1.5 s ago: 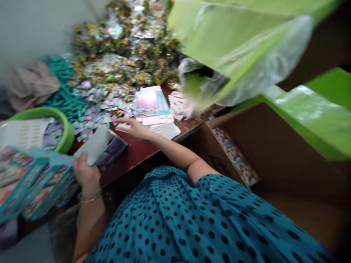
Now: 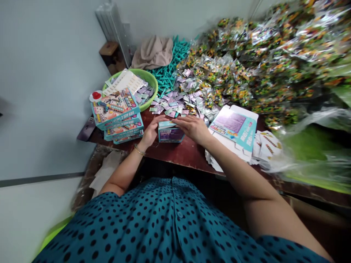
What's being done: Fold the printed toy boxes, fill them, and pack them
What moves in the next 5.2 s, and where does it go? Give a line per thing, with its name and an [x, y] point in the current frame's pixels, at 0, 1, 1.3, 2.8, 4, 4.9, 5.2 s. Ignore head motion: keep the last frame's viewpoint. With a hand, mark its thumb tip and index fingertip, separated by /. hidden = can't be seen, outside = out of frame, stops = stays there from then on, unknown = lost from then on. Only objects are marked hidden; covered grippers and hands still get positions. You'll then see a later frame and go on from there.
teal printed toy box: [171, 131] [140, 95] [114, 102] stops
teal printed toy box: [235, 127] [235, 127] [235, 127] [235, 124] [167, 156] [165, 163] [166, 165]
left hand: [161, 125]/[168, 119] [136, 127]/[132, 110] [120, 115]/[116, 102] [86, 87]/[87, 78] [163, 142]/[159, 134] [157, 145]/[160, 141] [155, 145]/[160, 147]
right hand: [177, 127]/[171, 121] [204, 142]/[208, 130] [194, 152]/[191, 145] [208, 128]/[222, 119] [182, 149]/[184, 138] [169, 145]/[162, 143] [170, 151]/[163, 148]

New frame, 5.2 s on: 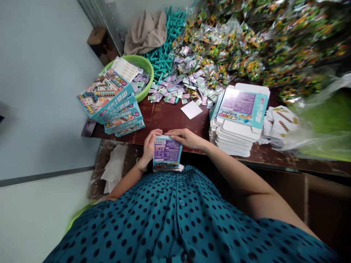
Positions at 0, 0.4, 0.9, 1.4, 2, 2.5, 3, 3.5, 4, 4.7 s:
teal printed toy box: [167, 152] [166, 153] [165, 154] [165, 153] [174, 124] [162, 126] [163, 125] [166, 122] [176, 121] [171, 121]
white sticker card: [191, 110] [191, 110] [191, 110] [191, 110] [191, 110] [194, 136] [212, 140] hidden hidden hidden
left hand: [155, 134]/[160, 135] [158, 140]/[160, 136] [158, 138]/[158, 142] [153, 138]/[157, 137] [155, 137]/[155, 126] [180, 143]/[179, 132] [181, 133]/[182, 132] [146, 113]/[148, 119] [162, 121]/[166, 122] [158, 119]/[159, 119]
right hand: [170, 138]/[164, 136] [172, 139]/[169, 137] [171, 147]/[164, 142] [173, 141]/[173, 138] [168, 134]/[166, 122] [187, 147]/[191, 137] [224, 140]/[222, 141] [192, 95]/[188, 94] [196, 156]/[189, 154] [168, 127]/[164, 126]

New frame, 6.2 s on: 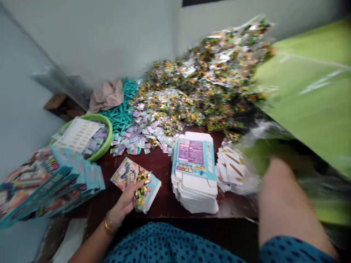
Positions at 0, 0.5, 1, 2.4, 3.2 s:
clear bag of colorful toy bricks: [142, 190] [140, 185] [129, 177] [124, 215] [128, 238]
black plastic toy part: hidden hidden hidden [120, 239] [134, 223]
left hand: [145, 182]/[144, 180] [139, 179]/[141, 179] [112, 176]/[129, 175] [125, 214]/[129, 202] [139, 242]/[142, 222]

